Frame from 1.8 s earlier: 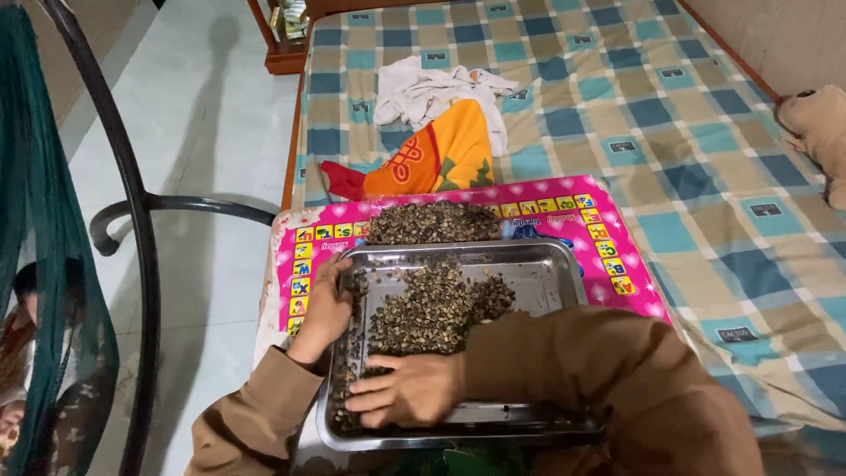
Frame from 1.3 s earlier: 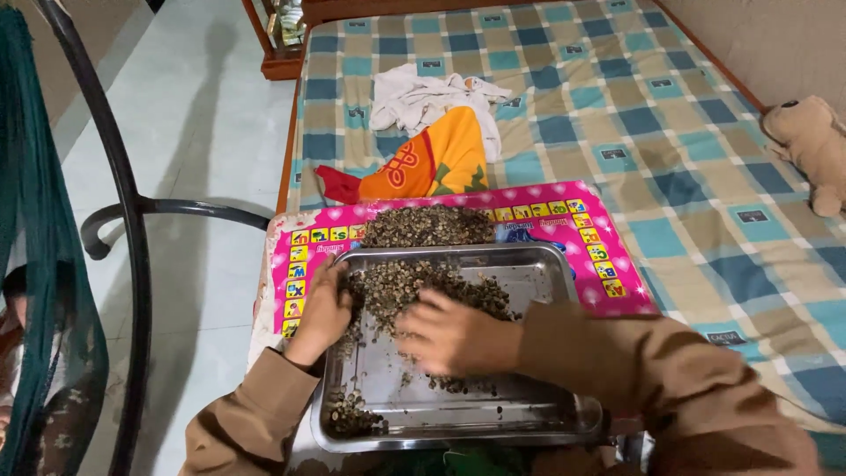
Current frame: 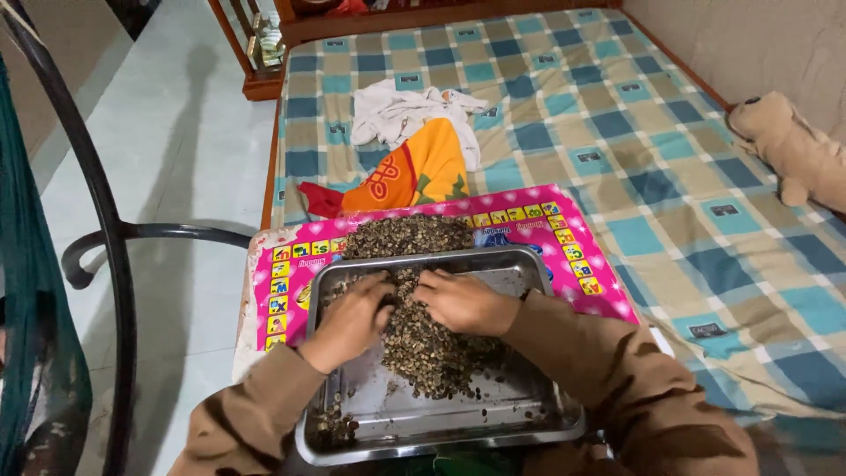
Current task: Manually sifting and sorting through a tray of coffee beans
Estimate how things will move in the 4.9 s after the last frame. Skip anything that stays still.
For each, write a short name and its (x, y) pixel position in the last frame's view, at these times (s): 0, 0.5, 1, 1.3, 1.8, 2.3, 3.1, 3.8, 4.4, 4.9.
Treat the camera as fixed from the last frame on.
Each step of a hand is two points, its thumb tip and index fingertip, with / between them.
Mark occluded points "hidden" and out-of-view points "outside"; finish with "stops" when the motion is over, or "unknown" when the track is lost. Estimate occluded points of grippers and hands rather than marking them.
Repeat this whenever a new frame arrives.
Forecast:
heap of coffee beans: (428, 341) (431, 345) (430, 319) (432, 321) (433, 323) stops
left hand: (388, 308)/(391, 289) (404, 297)/(414, 296) (386, 265)/(397, 257) (383, 265)/(393, 259) (400, 281)/(408, 280) (376, 253)/(386, 262) (411, 281)/(414, 270) (409, 289)/(405, 282) (392, 254)/(393, 259) (410, 285)/(388, 288)
right hand: (432, 308)/(423, 296) (423, 311)/(428, 309) (438, 262)/(426, 259) (444, 261)/(430, 263) (436, 285)/(432, 281) (441, 263)/(430, 259) (440, 261)/(438, 262) (442, 281)/(438, 275) (447, 243)/(444, 253) (466, 312)/(454, 297)

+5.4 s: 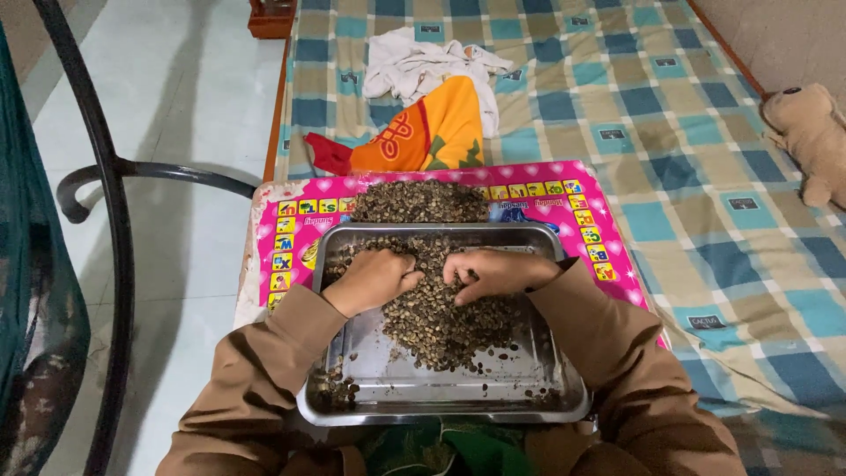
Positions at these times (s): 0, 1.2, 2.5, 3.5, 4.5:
left hand: (419, 271)/(395, 282) (424, 263)/(419, 272) (433, 290)/(426, 287) (408, 241)/(411, 249) (399, 227)/(395, 255)
right hand: (455, 296)/(449, 283) (447, 295)/(446, 287) (443, 272)/(442, 274) (445, 289)/(450, 287) (460, 232)/(456, 248)

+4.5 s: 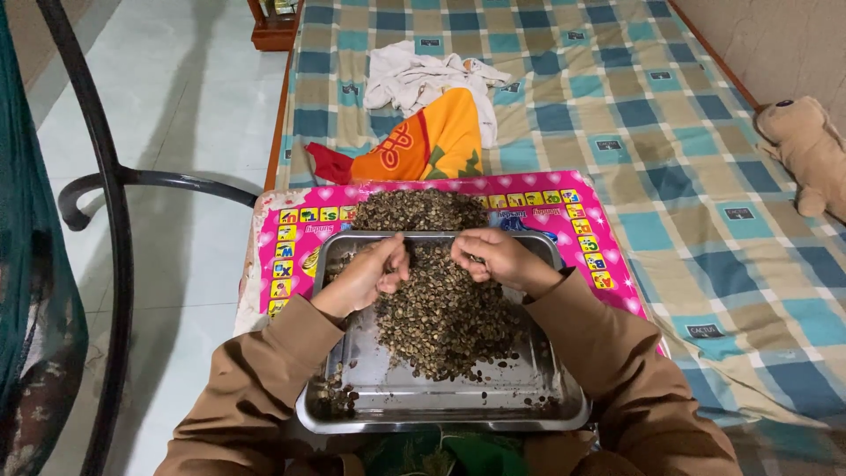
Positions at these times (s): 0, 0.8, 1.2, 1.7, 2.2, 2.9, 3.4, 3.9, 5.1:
left hand: (400, 233)/(396, 262) (428, 316)/(425, 295) (428, 277)/(420, 286) (415, 259)/(419, 273) (432, 285)/(416, 292) (408, 244)/(414, 258) (432, 286)/(435, 277) (431, 283)/(413, 291) (423, 296)/(412, 293)
right hand: (460, 239)/(456, 255) (443, 270)/(447, 272) (452, 258)/(454, 263) (445, 261)/(460, 276) (449, 299)/(441, 290) (445, 274)/(439, 275) (443, 270)/(448, 275) (467, 250)/(452, 241) (469, 262)/(484, 271)

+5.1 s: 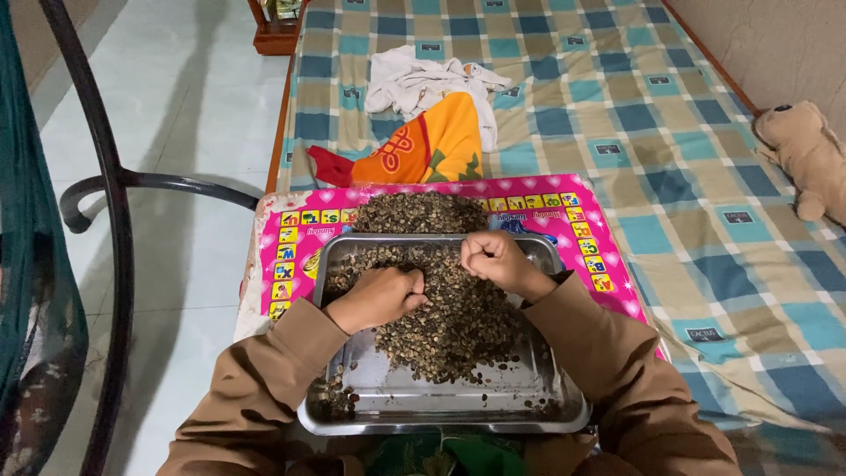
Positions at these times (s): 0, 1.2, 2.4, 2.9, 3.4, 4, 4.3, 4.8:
left hand: (422, 297)/(412, 294) (410, 243)/(400, 276) (416, 256)/(413, 270) (420, 263)/(399, 278) (418, 275)/(412, 278) (421, 291)/(412, 281) (422, 283)/(402, 293) (420, 281)/(405, 287)
right hand: (469, 263)/(483, 272) (452, 281)/(440, 280) (448, 287)/(448, 281) (449, 293)/(444, 282) (456, 277)/(451, 279) (459, 272)/(447, 280) (447, 300)/(438, 286) (446, 283)/(436, 283)

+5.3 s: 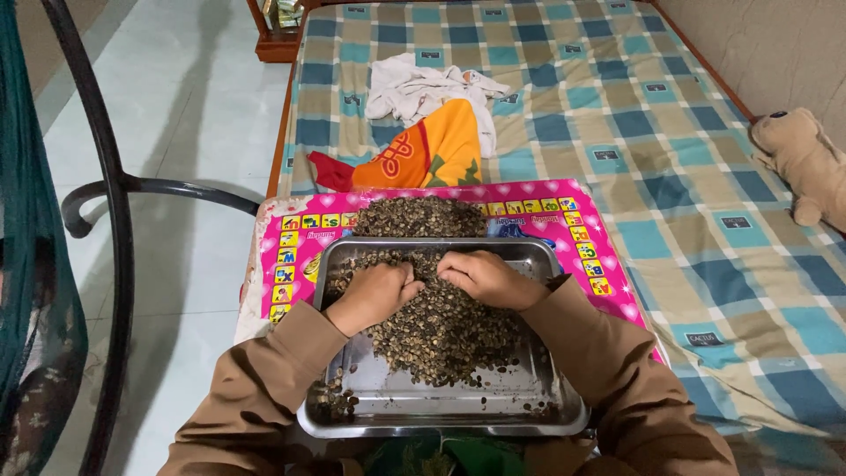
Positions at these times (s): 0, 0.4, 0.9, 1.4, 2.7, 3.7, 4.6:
left hand: (418, 282)/(399, 290) (423, 301)/(404, 291) (428, 294)/(412, 279) (413, 271)/(417, 283) (396, 233)/(394, 261) (415, 261)/(411, 259) (442, 297)/(449, 290)
right hand: (441, 275)/(444, 279) (444, 292)/(451, 291) (452, 311)/(455, 301) (453, 275)/(444, 273) (468, 227)/(457, 235) (457, 273)/(453, 260) (436, 291)/(431, 291)

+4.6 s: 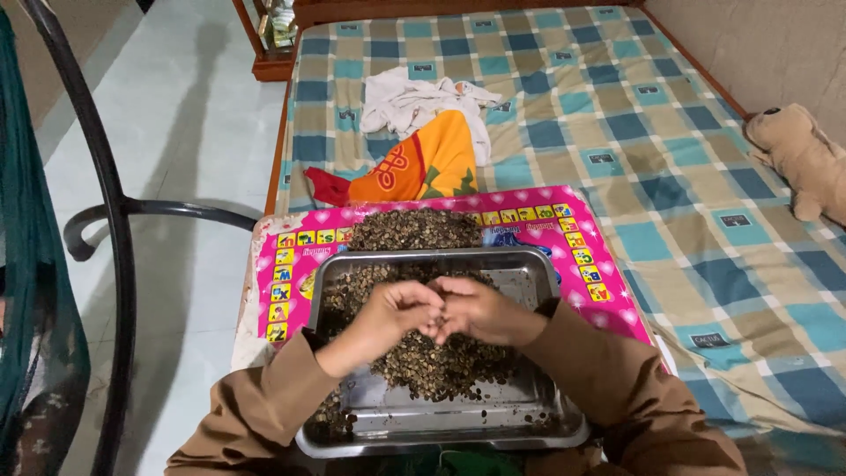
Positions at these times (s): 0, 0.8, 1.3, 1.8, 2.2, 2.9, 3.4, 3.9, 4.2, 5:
heap of coffee beans: (434, 354) (436, 347) (438, 342) (420, 340) (425, 340) (427, 347) (424, 342) (427, 347) (420, 336) (429, 347)
left hand: (436, 310)/(443, 303) (445, 331)/(447, 330) (426, 336)/(432, 334) (405, 274)/(412, 267) (406, 270)/(413, 282) (420, 302)/(410, 298) (418, 288)/(421, 292) (420, 302)/(415, 307) (400, 271)/(404, 275) (419, 316)/(409, 319)
right hand: (431, 304)/(426, 304) (447, 288)/(429, 278) (450, 277)/(436, 277) (426, 358)/(428, 323) (434, 311)/(425, 309) (434, 310)/(428, 309) (435, 298)/(433, 304) (432, 298)/(442, 317) (440, 361)/(431, 344) (435, 294)/(437, 308)

